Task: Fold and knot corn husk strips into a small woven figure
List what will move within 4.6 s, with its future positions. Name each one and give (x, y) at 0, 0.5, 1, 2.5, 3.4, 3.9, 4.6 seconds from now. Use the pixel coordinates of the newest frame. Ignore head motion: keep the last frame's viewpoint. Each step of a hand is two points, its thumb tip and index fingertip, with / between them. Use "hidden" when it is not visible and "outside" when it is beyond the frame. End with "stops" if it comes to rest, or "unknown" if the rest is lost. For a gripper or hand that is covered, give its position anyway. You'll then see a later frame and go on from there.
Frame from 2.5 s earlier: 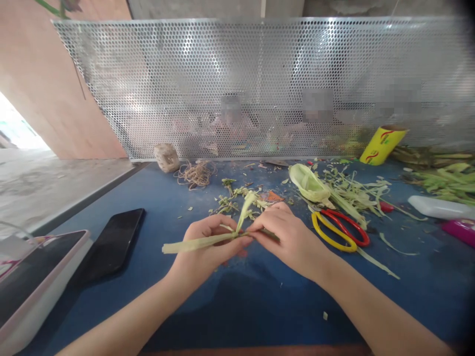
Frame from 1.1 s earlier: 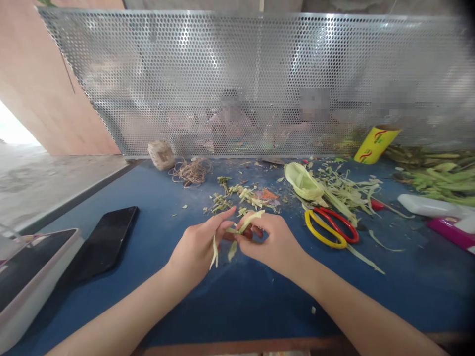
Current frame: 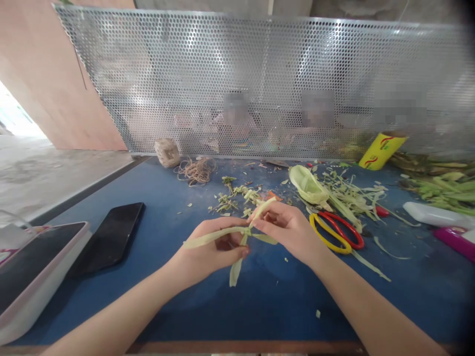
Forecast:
knotted pale green corn husk strips: (247, 230) (247, 235) (242, 233) (246, 226) (248, 222) (246, 229) (254, 241)
left hand: (252, 252)/(253, 229) (254, 244)/(252, 252) (250, 240)/(247, 242) (242, 223)/(247, 205) (251, 241)/(250, 218) (253, 240)/(251, 236) (260, 249)/(256, 254)
right hand: (251, 224)/(251, 224) (248, 229)/(250, 234) (257, 234)/(265, 238) (243, 233)/(246, 236) (255, 231)/(253, 224) (256, 240)/(268, 247) (255, 234)/(256, 241)

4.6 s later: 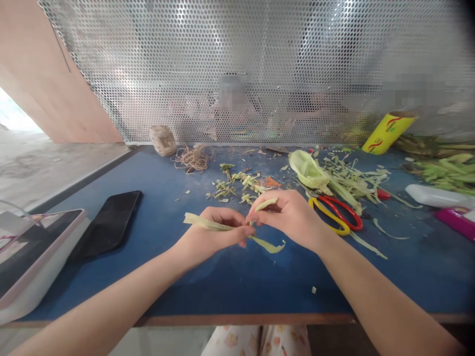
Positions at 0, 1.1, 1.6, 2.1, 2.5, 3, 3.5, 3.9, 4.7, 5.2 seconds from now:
knotted pale green corn husk strips: (249, 223) (239, 205) (237, 200) (237, 205) (236, 205) (239, 202) (236, 205) (239, 204) (229, 211) (231, 215)
left hand: (255, 232)/(251, 237) (231, 215)/(214, 180) (237, 210)/(240, 204) (238, 209)/(238, 202) (239, 207)/(238, 202) (240, 208)/(239, 200) (237, 207)/(233, 204) (244, 214)/(239, 212) (243, 209)/(242, 219) (250, 221)/(248, 226)
right hand: (249, 217)/(251, 223) (252, 222)/(247, 223) (253, 210)/(255, 190) (239, 227)/(234, 236) (247, 206)/(245, 209) (246, 205)/(247, 205) (250, 214)/(235, 216) (241, 210)/(245, 211) (245, 219)/(229, 216) (243, 218)/(233, 212)

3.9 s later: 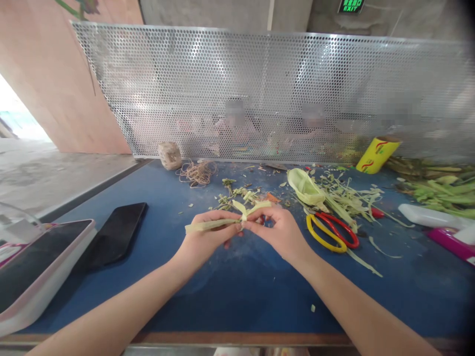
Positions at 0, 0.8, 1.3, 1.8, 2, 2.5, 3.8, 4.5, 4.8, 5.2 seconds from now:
knotted pale green corn husk strips: (243, 218) (234, 224) (235, 228) (241, 225) (242, 222) (246, 222) (244, 225) (245, 227) (247, 229) (244, 231)
left hand: (247, 227)/(242, 225) (246, 223)/(246, 232) (253, 234)/(251, 240) (252, 234)/(246, 230) (252, 231)/(248, 227) (249, 232)/(250, 242) (246, 229)/(252, 234) (248, 230)/(251, 237) (252, 244)/(257, 237) (247, 240)/(251, 236)
right hand: (245, 223)/(248, 224) (248, 232)/(234, 228) (246, 231)/(238, 224) (245, 228)/(246, 229) (251, 222)/(250, 223) (247, 225)/(261, 208) (252, 230)/(251, 236) (256, 233)/(253, 239) (255, 231)/(256, 237) (254, 234)/(253, 240)

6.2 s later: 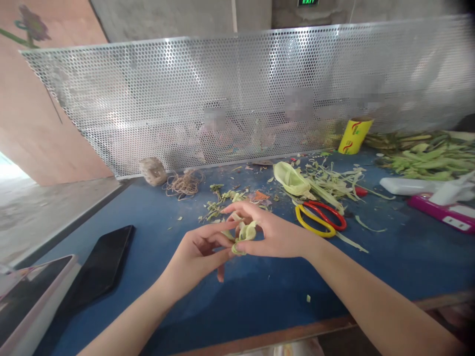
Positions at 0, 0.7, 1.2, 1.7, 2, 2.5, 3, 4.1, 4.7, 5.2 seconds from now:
knotted pale green corn husk strips: (242, 235) (237, 229) (239, 212) (234, 220) (241, 209) (230, 225) (227, 225) (227, 223) (221, 230) (227, 225)
left hand: (237, 251)/(241, 225) (237, 241)/(221, 203) (234, 241)/(225, 209) (237, 239)/(222, 208) (239, 248)/(217, 206) (224, 232)/(222, 244) (226, 230)/(217, 231) (222, 224)/(236, 226) (235, 241)/(227, 235) (225, 230)/(230, 217)
right hand: (238, 250)/(224, 215) (229, 247)/(228, 223) (235, 225)/(238, 202) (234, 234)/(233, 208) (241, 215)/(247, 193) (233, 224)/(232, 206) (232, 232)/(231, 199) (230, 224)/(237, 208) (237, 236)/(223, 219) (237, 238)/(229, 218)

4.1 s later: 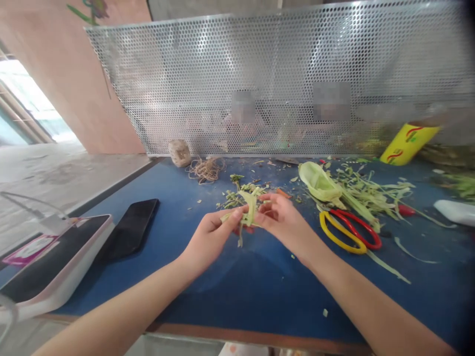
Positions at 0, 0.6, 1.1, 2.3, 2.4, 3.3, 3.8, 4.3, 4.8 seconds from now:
knotted pale green corn husk strips: (247, 213) (241, 219) (247, 215) (250, 219) (252, 219) (249, 222) (249, 225) (241, 221) (251, 219)
left hand: (244, 213)/(256, 218) (254, 232)/(246, 225) (246, 219)/(251, 207) (253, 235)/(235, 191) (256, 237)/(236, 192) (256, 233)/(256, 223) (259, 241)/(257, 234) (252, 234)/(251, 226) (245, 221)/(250, 214)
right hand: (252, 214)/(259, 200) (257, 229)/(246, 208) (258, 230)/(250, 209) (245, 232)/(245, 221) (245, 230)/(246, 220) (251, 227)/(253, 223) (251, 222)/(254, 221) (254, 228)/(253, 220) (254, 226)/(247, 216)

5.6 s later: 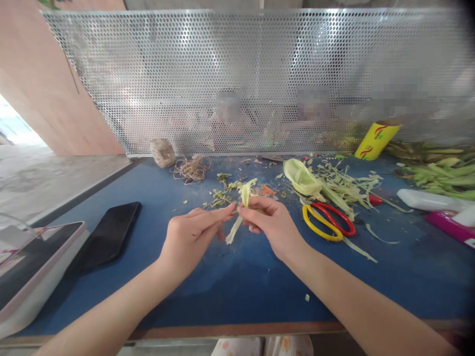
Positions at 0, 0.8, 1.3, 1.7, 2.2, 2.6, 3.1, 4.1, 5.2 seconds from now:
knotted pale green corn husk strips: (243, 205) (246, 201) (245, 203) (241, 205) (237, 213) (235, 217) (230, 212) (223, 210) (231, 216)
left hand: (219, 219)/(237, 207) (237, 222)/(237, 222) (238, 224)/(238, 207) (236, 223)/(234, 216) (234, 226)/(238, 225) (239, 225)/(240, 231) (231, 208)/(242, 218) (232, 210)/(227, 215) (241, 223)/(234, 227)
right hand: (237, 209)/(237, 210) (243, 207)/(244, 204) (242, 205)/(237, 199) (242, 205)/(240, 206) (239, 211)/(244, 215) (241, 210)/(247, 215) (238, 208)/(243, 207) (239, 221)/(241, 237) (237, 225)/(244, 239)

